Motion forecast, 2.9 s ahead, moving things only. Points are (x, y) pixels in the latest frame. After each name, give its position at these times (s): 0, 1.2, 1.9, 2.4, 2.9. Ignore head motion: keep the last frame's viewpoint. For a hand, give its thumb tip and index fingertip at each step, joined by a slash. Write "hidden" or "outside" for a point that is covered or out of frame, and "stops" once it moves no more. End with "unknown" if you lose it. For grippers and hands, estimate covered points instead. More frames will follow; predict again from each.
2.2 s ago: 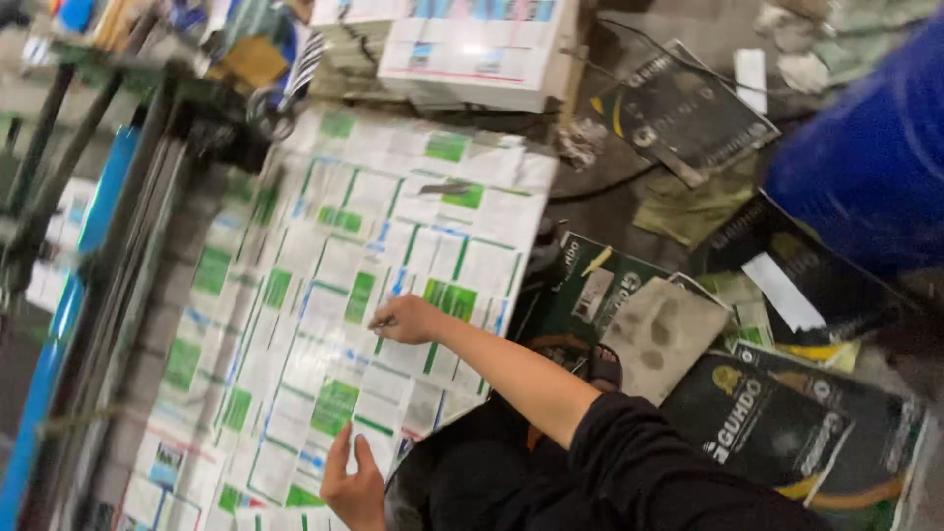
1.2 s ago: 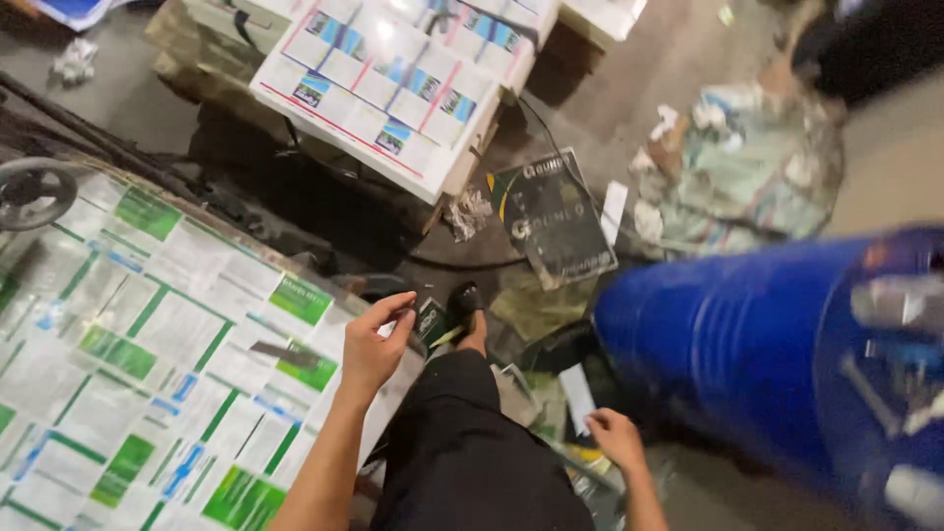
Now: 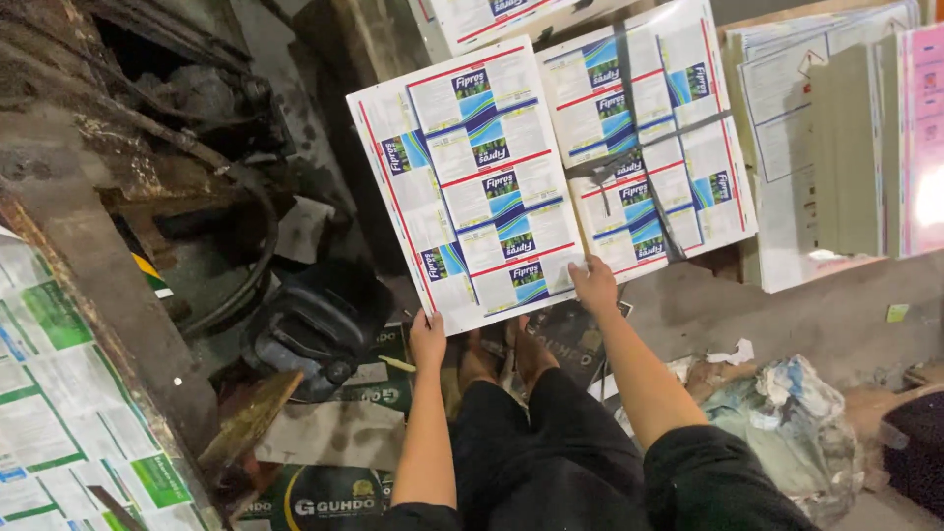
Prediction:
stack of printed Fipros label sheets: (469, 184) (471, 181) (510, 266) outside outside
left hand: (435, 312)/(426, 306) (441, 307)/(441, 312) (483, 342)/(464, 325) outside/(418, 502) outside
right hand: (569, 265)/(587, 254) (566, 258)/(580, 243) (605, 318)/(611, 310) unknown

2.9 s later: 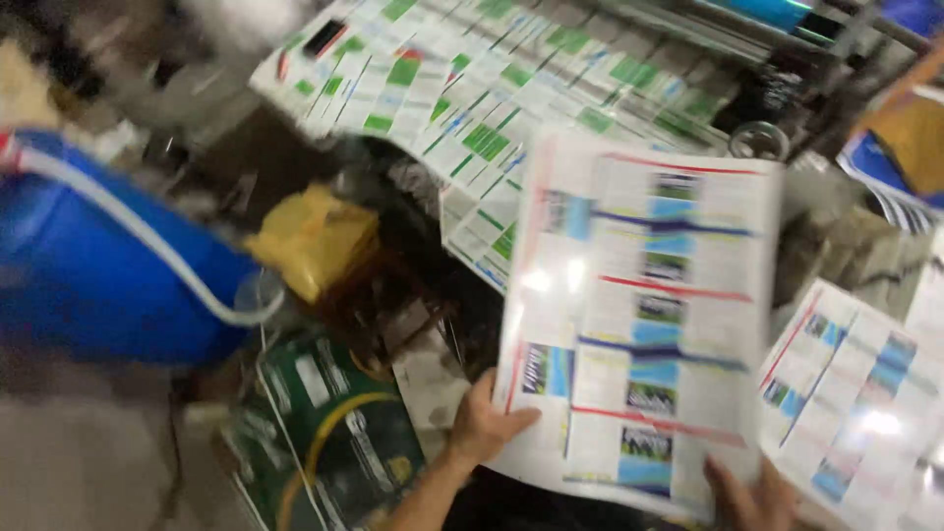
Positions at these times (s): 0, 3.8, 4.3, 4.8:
stack of printed Fipros label sheets: (642, 317) (509, 84) (499, 93) (491, 115)
right hand: (705, 506)/(714, 487) (567, 169)/(599, 157) (571, 191)/(597, 184) (570, 212)/(586, 211)

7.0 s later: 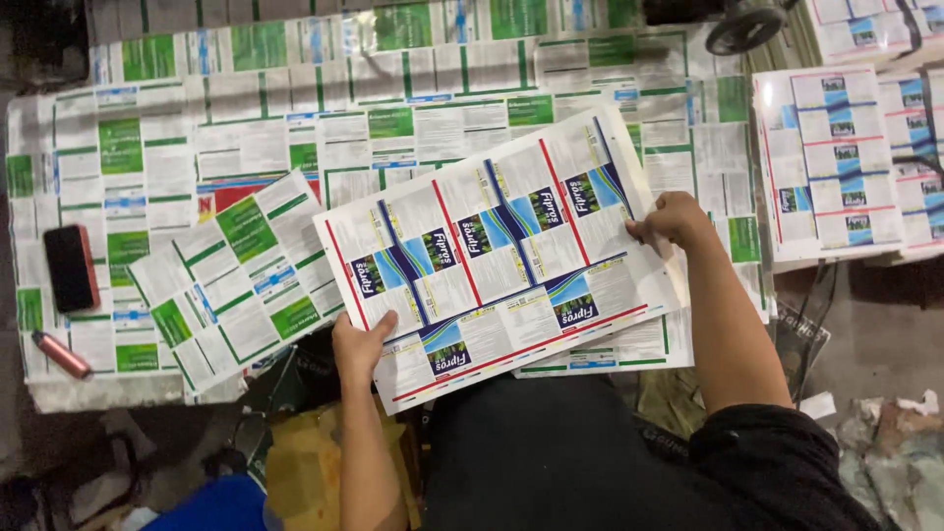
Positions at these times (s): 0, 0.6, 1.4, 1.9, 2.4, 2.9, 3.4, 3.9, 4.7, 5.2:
stack of printed Fipros label sheets: (499, 258) (496, 259) (493, 259) (487, 249) (476, 262) (467, 264) (484, 248) (482, 287) (430, 272) (303, 256)
left hand: (392, 316)/(371, 314) (382, 314)/(361, 309) (377, 303)/(355, 289) unknown
right hand: (627, 233)/(653, 227) (627, 223)/(659, 209) (630, 219)/(657, 196) (621, 217)/(651, 193) (621, 211)/(645, 195) (592, 228)/(642, 197) (601, 221)/(643, 196) (608, 240)/(629, 210) (547, 169)/(579, 132) (290, 100)/(263, 49)

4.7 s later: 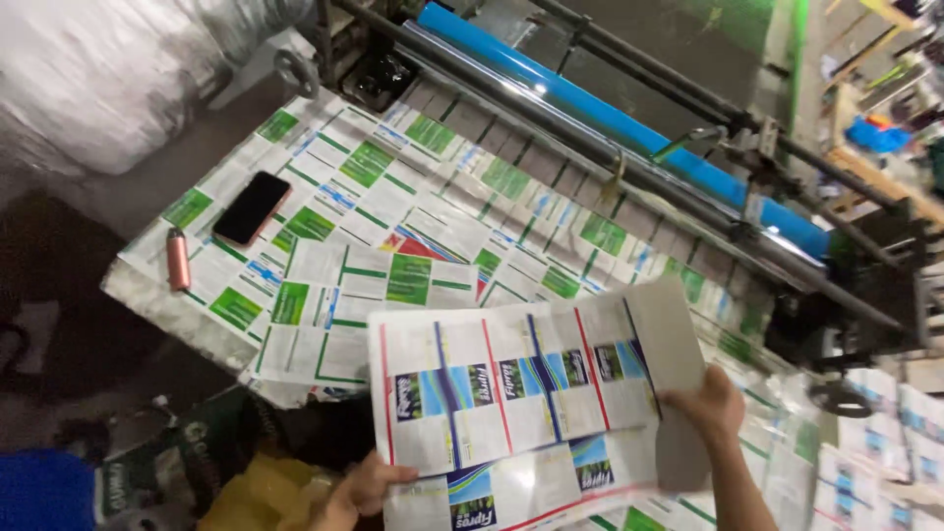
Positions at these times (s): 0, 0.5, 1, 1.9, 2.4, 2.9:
stack of printed Fipros label sheets: (531, 406) (412, 316) (412, 272) (440, 266) (495, 217) (495, 217)
right hand: (656, 391)/(694, 382) (502, 219)/(512, 184) (497, 178)/(504, 151) (574, 388)/(579, 379) (580, 378)/(590, 355) outside

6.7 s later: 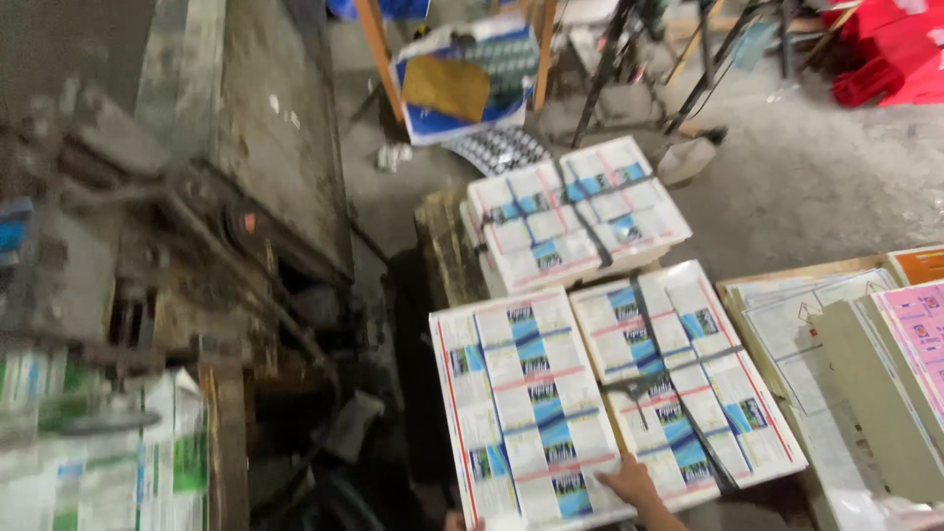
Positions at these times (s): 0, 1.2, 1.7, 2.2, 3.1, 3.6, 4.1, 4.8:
stack of printed Fipros label sheets: (528, 410) (516, 393) (538, 404) (563, 417) (534, 420) (538, 422) (540, 394) (542, 380)
left hand: (489, 501)/(471, 484) (503, 488)/(487, 489) unknown
right hand: (592, 470)/(621, 447) (633, 490)/(677, 475) unknown

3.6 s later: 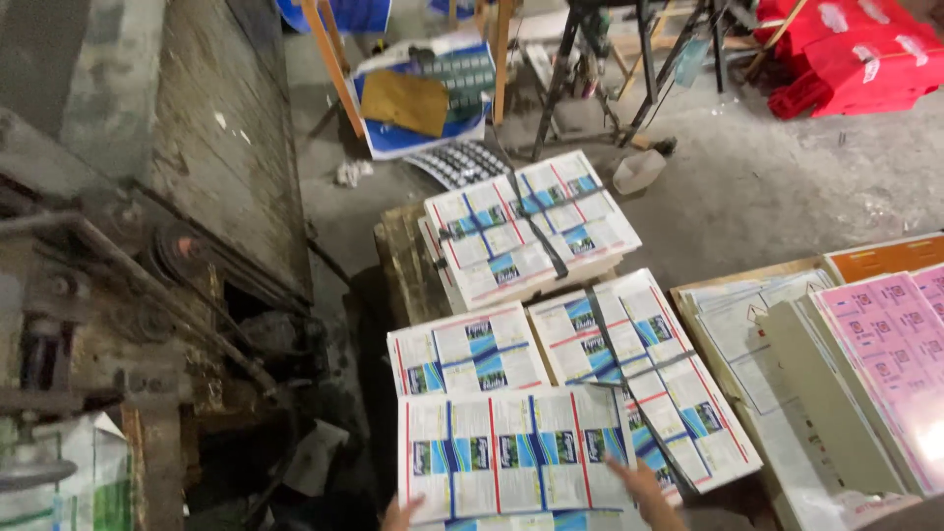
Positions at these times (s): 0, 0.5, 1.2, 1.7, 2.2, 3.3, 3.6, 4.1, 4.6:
stack of printed Fipros label sheets: (516, 469) (519, 445) (517, 424) (490, 461) outside outside outside outside outside
left hand: (432, 497)/(427, 482) outside (417, 470)/(397, 456) outside outside outside outside outside outside
right hand: (604, 456)/(606, 461) (613, 464)/(625, 451) (606, 433)/(612, 413) (565, 475)/(574, 459) outside outside outside outside outside

